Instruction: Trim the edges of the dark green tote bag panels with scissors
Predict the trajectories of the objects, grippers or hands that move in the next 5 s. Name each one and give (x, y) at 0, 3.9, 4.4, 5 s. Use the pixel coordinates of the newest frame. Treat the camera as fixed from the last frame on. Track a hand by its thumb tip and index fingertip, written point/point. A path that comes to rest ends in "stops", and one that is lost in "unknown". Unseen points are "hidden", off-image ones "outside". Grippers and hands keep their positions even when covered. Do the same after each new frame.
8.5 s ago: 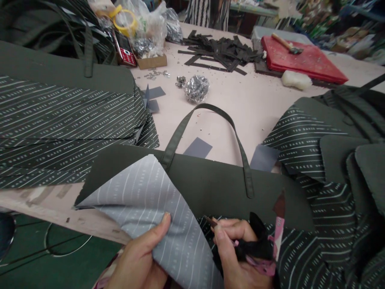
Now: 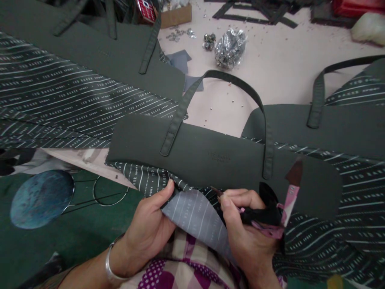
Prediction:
pink-wrapped scissors with black cloth: (265, 218) hidden (306, 231) (307, 229)
dark green tote panel with striped lining: (211, 197) (87, 76) stops
dark green tote panel with striped lining: (349, 165) (234, 176) (218, 187) (223, 187)
left hand: (175, 183)/(182, 182) (242, 109)/(231, 99) (163, 116)/(167, 107) (185, 177)/(184, 161)
right hand: (229, 196)/(227, 210) outside (265, 204)/(263, 217) (262, 204)/(260, 217)

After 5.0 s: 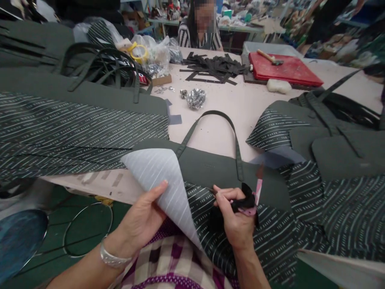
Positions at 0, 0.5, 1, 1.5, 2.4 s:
dark green tote panel with striped lining: (202, 195) (202, 199) (200, 208) (199, 211) (196, 210)
left hand: (167, 183)/(167, 173) (180, 180)/(183, 176) (178, 184)/(181, 182) (178, 185)/(180, 182) (177, 187)/(182, 182)

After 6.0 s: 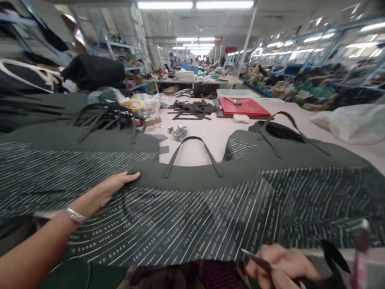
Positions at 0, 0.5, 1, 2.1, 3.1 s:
dark green tote panel with striped lining: hidden (178, 204) (185, 197) stops

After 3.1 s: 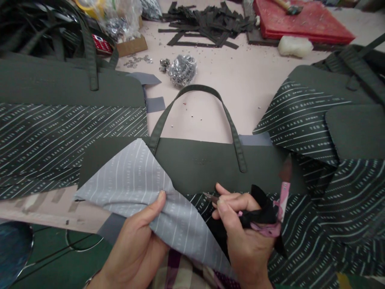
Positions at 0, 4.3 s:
dark green tote panel with striped lining: (360, 173) (208, 134)

